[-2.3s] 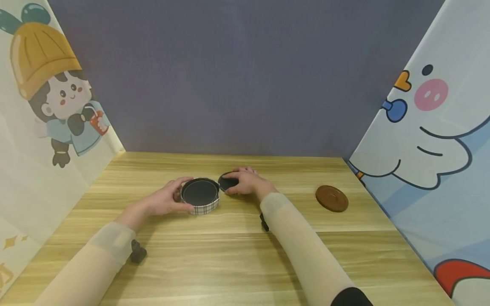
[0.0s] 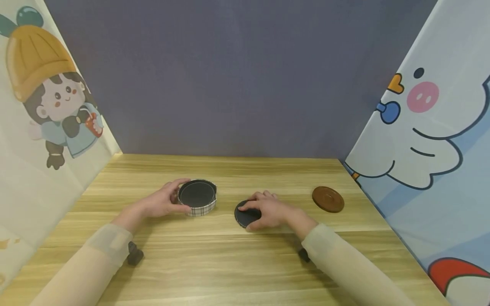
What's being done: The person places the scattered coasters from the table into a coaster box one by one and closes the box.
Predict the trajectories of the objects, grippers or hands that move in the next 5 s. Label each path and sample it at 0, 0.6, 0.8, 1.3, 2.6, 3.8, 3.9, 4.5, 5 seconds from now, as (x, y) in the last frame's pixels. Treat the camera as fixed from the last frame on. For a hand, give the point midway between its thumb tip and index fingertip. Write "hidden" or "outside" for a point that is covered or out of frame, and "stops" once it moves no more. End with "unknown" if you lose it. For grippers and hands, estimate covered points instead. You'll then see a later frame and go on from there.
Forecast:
black round coaster: (248, 214) (250, 221) (250, 221) (251, 221) (249, 216) (232, 199) (229, 197) (218, 191) (209, 189)
right hand: (244, 221) (248, 229) (248, 229) (250, 226) (247, 217) (230, 199) (227, 198) (215, 192) (206, 190)

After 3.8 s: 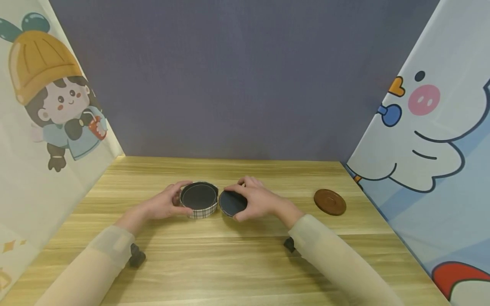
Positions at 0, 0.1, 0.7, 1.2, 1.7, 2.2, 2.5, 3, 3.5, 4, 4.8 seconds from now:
black round coaster: (234, 203) (231, 201) (220, 195) (211, 194) (203, 194) (199, 195) stops
right hand: (231, 204) (229, 202) (217, 196) (209, 195) (200, 194) (196, 196) (195, 197) (194, 196) (195, 197) (208, 195) (243, 211)

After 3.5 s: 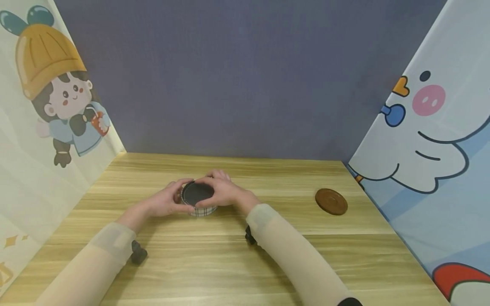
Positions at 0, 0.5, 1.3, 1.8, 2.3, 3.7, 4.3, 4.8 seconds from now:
brown round coaster: (331, 201) (331, 201) (331, 201) (331, 201) (331, 201) (329, 200) (314, 199) (291, 200)
right hand: (196, 194) (210, 193) (245, 209) (276, 204) (313, 200) (331, 201) (315, 199) (292, 201)

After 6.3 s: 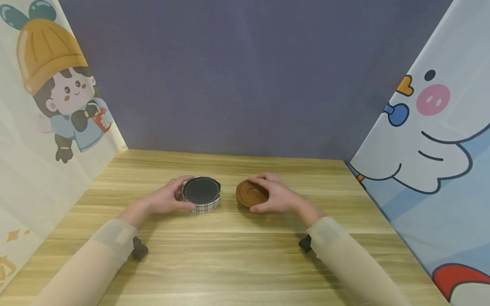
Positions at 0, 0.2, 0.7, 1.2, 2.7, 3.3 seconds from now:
brown round coaster: (252, 194) (248, 192) (237, 187) (226, 185) (199, 190) (199, 190)
right hand: (251, 195) (248, 193) (236, 188) (226, 186) (199, 190) (198, 190)

